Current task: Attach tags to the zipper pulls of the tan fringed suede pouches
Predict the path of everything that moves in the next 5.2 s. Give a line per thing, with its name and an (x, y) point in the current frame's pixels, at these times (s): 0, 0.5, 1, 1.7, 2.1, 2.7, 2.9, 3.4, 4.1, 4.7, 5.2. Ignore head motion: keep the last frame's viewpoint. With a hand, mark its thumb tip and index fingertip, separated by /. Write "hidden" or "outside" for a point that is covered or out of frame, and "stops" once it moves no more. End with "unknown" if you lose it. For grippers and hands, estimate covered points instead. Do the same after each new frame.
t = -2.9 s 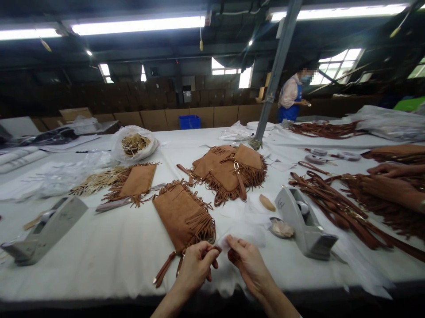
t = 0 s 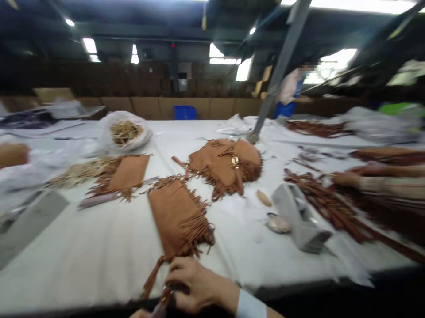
tan fringed suede pouch with wrist strap: (177, 216) (179, 214) (180, 217) (179, 218) (177, 218) (177, 219) (176, 220) (176, 220) (173, 222) (172, 223) (170, 223)
clear plastic sleeve: hidden (162, 304) (159, 304) outside outside outside outside outside (143, 309) (148, 290) (143, 290)
right hand: (173, 295)/(167, 289) (177, 271)/(168, 270) (181, 258)/(183, 273) (173, 267)/(176, 275) (172, 264)/(173, 269) (169, 262)/(168, 267) (168, 265)/(168, 277) (155, 267)/(162, 279) (157, 267)/(162, 279) (151, 274)/(155, 284) (142, 275)/(147, 288)

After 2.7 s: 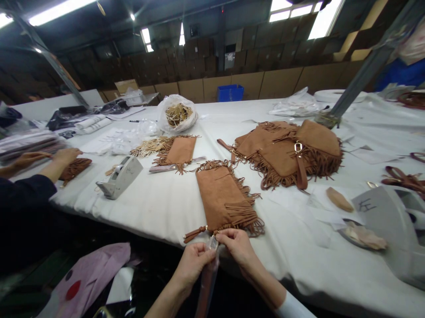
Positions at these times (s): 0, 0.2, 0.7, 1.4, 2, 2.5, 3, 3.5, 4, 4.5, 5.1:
tan fringed suede pouch with wrist strap: (224, 201) (224, 201) (224, 201) (221, 202) (219, 203) (218, 203) (215, 203) stops
clear plastic sleeve: (208, 281) (201, 278) (201, 279) (195, 263) (199, 251) (195, 250) (194, 245) (197, 245) (194, 248) (194, 251) (186, 283)
left hand: (218, 248)/(215, 258) (214, 237)/(214, 247) (207, 237)/(205, 239) (202, 244)/(205, 257) (198, 243)/(201, 246) (191, 240)/(196, 249) (192, 239)/(198, 237) (196, 249)/(201, 238) (192, 243)/(198, 245) (190, 242)/(194, 249) (195, 253)/(200, 263)
right hand: (216, 236)/(215, 240) (216, 238)/(215, 248) (205, 235)/(210, 247) (207, 236)/(210, 247) (200, 240)/(204, 248) (195, 238)/(197, 249) (194, 237)/(197, 248) (195, 239)/(200, 246) (194, 240)/(197, 248) (196, 237)/(202, 251) (197, 243)/(203, 260)

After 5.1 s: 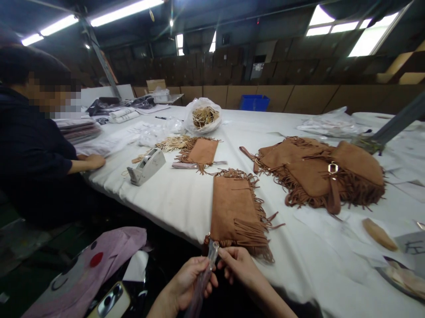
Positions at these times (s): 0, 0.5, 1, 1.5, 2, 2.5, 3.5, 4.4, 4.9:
clear plastic sleeve: (202, 283) (200, 280) (208, 278) (196, 279) (202, 270) (205, 254) (213, 256) hidden hidden
left hand: (212, 255)/(215, 266) (214, 258)/(216, 265) (213, 253)/(213, 262) (205, 250)/(203, 258) (205, 248)/(210, 261) (206, 249)/(210, 248) (212, 252)/(212, 257) unknown
right hand: (217, 246)/(220, 264) (218, 245)/(218, 263) (224, 242)/(224, 258) (206, 244)/(208, 257) (207, 242)/(209, 256) (207, 245)/(208, 256) (209, 241)/(215, 256) outside outside

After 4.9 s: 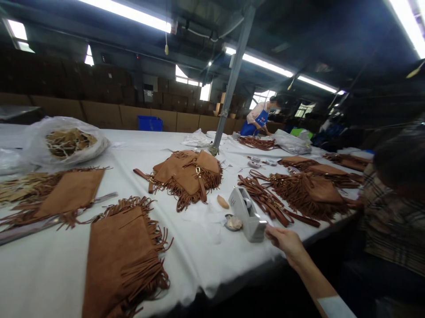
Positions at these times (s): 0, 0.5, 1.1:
right hand: (266, 224)/(266, 230) (238, 257)/(240, 264) outside

